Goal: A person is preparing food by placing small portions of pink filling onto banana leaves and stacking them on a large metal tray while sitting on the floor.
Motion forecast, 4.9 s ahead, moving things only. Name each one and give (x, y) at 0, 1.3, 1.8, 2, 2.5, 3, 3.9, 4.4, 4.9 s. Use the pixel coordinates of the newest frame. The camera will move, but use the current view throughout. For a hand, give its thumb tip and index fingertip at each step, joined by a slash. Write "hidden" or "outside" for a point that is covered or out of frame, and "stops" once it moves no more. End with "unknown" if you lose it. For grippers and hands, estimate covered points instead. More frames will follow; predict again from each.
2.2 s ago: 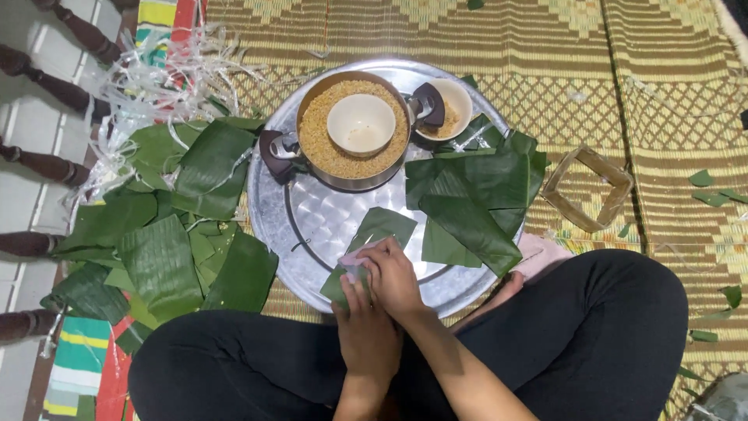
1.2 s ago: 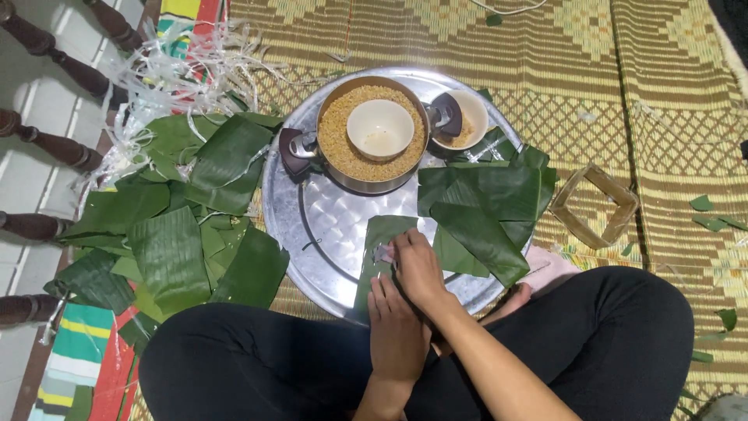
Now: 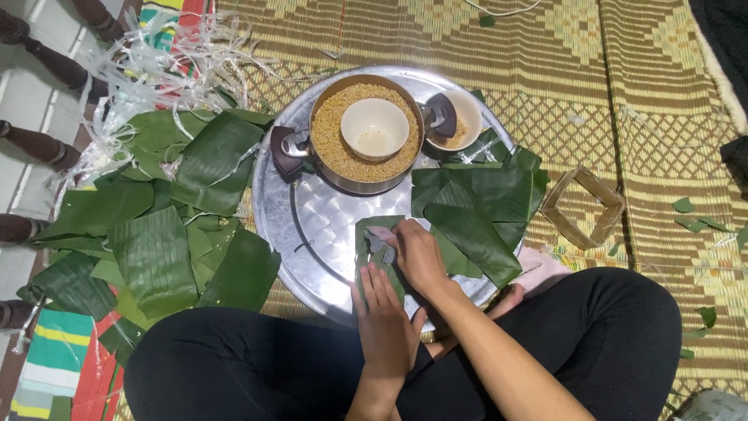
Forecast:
small pink cloth: (382, 241) (368, 213) (348, 226) (343, 234) (360, 217) (370, 217) (382, 246) (368, 247) (357, 221)
left hand: (425, 308)/(380, 272) (422, 307)/(379, 271) (419, 307)/(380, 274) (418, 307)/(383, 278) (417, 311)/(378, 273) (420, 305)/(378, 271) (406, 303)/(385, 265) (415, 313)/(386, 278) (415, 308)/(380, 278)
right hand: (394, 240)/(397, 235) (379, 218)/(384, 214) (360, 225)/(368, 225) (364, 236)/(368, 234) (374, 223)/(381, 224) (384, 222)/(390, 219) (392, 256)/(393, 245) (383, 251)/(387, 244) (371, 219)/(364, 214)

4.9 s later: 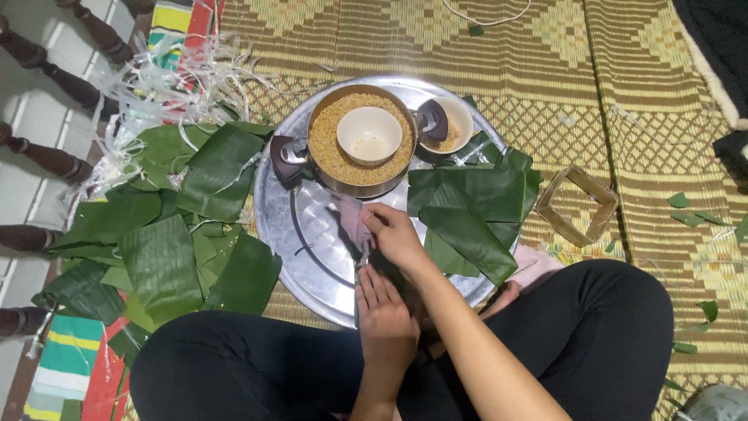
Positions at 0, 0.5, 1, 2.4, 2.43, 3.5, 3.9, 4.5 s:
small pink cloth: (354, 219) (393, 268) (414, 290) (381, 263) (381, 264) (370, 253) (364, 244) (371, 252)
left hand: (414, 302)/(378, 274) (367, 271)/(376, 257) (391, 266)/(392, 257) (375, 272)/(386, 274) (374, 271)/(385, 268) (431, 324)/(408, 295) (429, 331)/(410, 304) (436, 327)/(409, 292)
right hand: (368, 217)/(360, 212) (407, 262)/(397, 254) (419, 260)/(417, 250) (390, 309)/(383, 261) (396, 307)/(390, 260) (381, 263)/(380, 244) (372, 251)/(371, 242) (381, 257)/(382, 247)

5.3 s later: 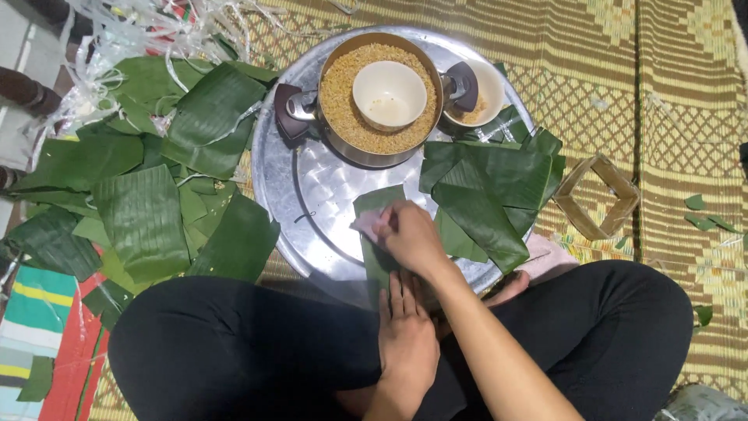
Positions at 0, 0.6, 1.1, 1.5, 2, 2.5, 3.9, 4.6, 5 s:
small pink cloth: (370, 225) (374, 191) (370, 238) (395, 194) (479, 233) (462, 235) (379, 235) (364, 240) (349, 210)
rectangular banana leaf piece: (383, 243) (382, 251) (382, 254) (386, 262) (395, 265) (353, 245) (379, 253) (376, 249) (379, 266)
left hand: (428, 332)/(412, 288) (425, 337)/(416, 288) (428, 339)/(418, 295) (416, 331)/(416, 298) (370, 290)/(362, 280) (380, 289)/(360, 268) (428, 342)/(419, 303) (437, 333)/(427, 300) (434, 331)/(423, 294)
right hand: (380, 228)/(388, 227) (379, 199)/(386, 195) (375, 239)/(381, 232) (400, 201)/(409, 194) (501, 237)/(499, 230) (484, 238)/(481, 229) (381, 245)/(382, 236) (371, 253)/(372, 243) (361, 215)/(366, 206)

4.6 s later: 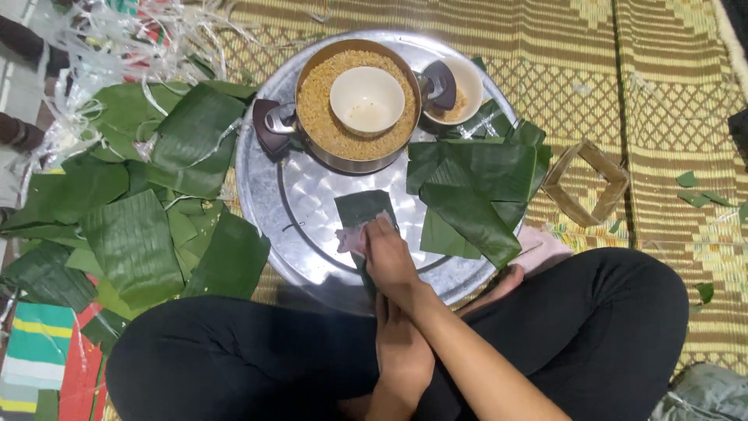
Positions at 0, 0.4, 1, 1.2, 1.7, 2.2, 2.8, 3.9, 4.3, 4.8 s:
small pink cloth: (358, 237) (342, 209) (351, 206) (363, 246) (354, 211) (364, 239) (359, 259) (345, 216) (369, 243) (368, 255)
rectangular banana leaf piece: (370, 246) (375, 262) (373, 260) (374, 255) (375, 262) (370, 258) (375, 251) (379, 272) (373, 255) (376, 254)
right hand: (366, 251)/(366, 241) (354, 213)/(358, 204) (360, 211)/(366, 202) (372, 247)/(378, 241) (365, 219)/(370, 210) (376, 245)/(376, 236) (373, 262)/(374, 260) (353, 226)/(360, 221) (377, 249)/(385, 245) (376, 258)/(381, 254)

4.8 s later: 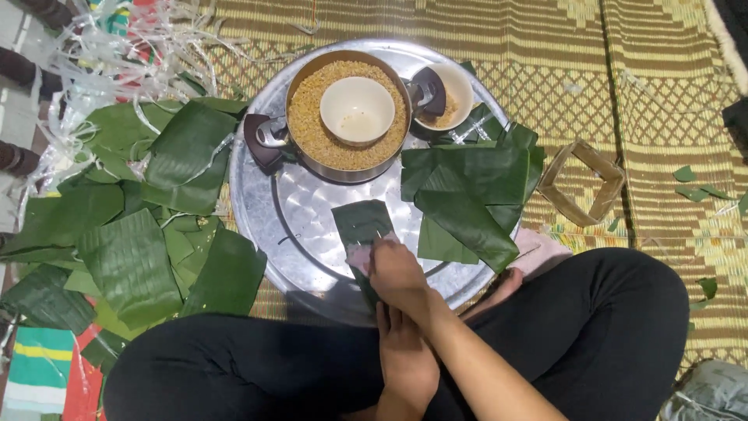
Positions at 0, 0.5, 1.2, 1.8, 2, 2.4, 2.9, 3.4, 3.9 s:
small pink cloth: (362, 256) (357, 199) (340, 213) (341, 224) (334, 214) (348, 246) (372, 255) (353, 203) (367, 222)
right hand: (371, 258)/(375, 254) (360, 207)/(369, 206) (349, 221)/(357, 216) (344, 229)/(358, 226) (343, 224)/(351, 217) (349, 249)/(364, 242) (387, 255)/(389, 248) (365, 212)/(369, 210) (381, 230)/(386, 225)

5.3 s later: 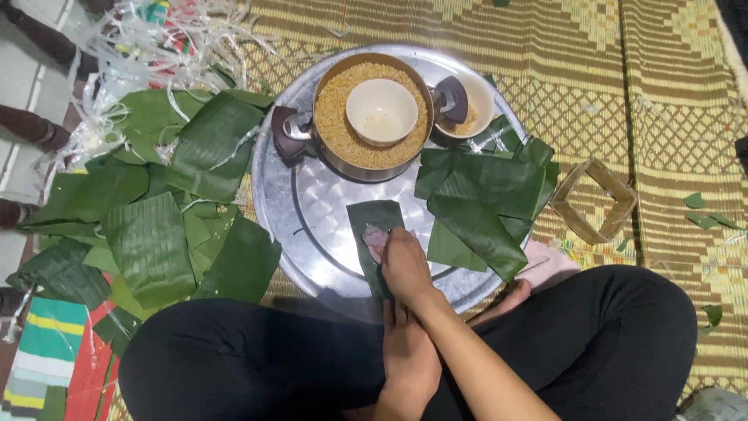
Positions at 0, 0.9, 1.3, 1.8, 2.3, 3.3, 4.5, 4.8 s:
small pink cloth: (376, 241) (368, 226) (379, 225) (384, 213) (384, 248) (366, 205) (374, 273) (388, 262)
left hand: (436, 329)/(429, 299) (436, 326)/(426, 292) (439, 325)/(427, 290) (434, 334)/(427, 290) (445, 329)/(431, 296) (440, 332)/(429, 289) (315, 214)/(295, 175) (357, 230)/(368, 200)
right hand: (384, 246)/(392, 244) (370, 231)/(385, 232) (383, 232)/(394, 227) (385, 218)/(397, 216) (392, 252)/(397, 249) (370, 211)/(383, 207) (374, 277)/(387, 278) (390, 272)/(402, 270)

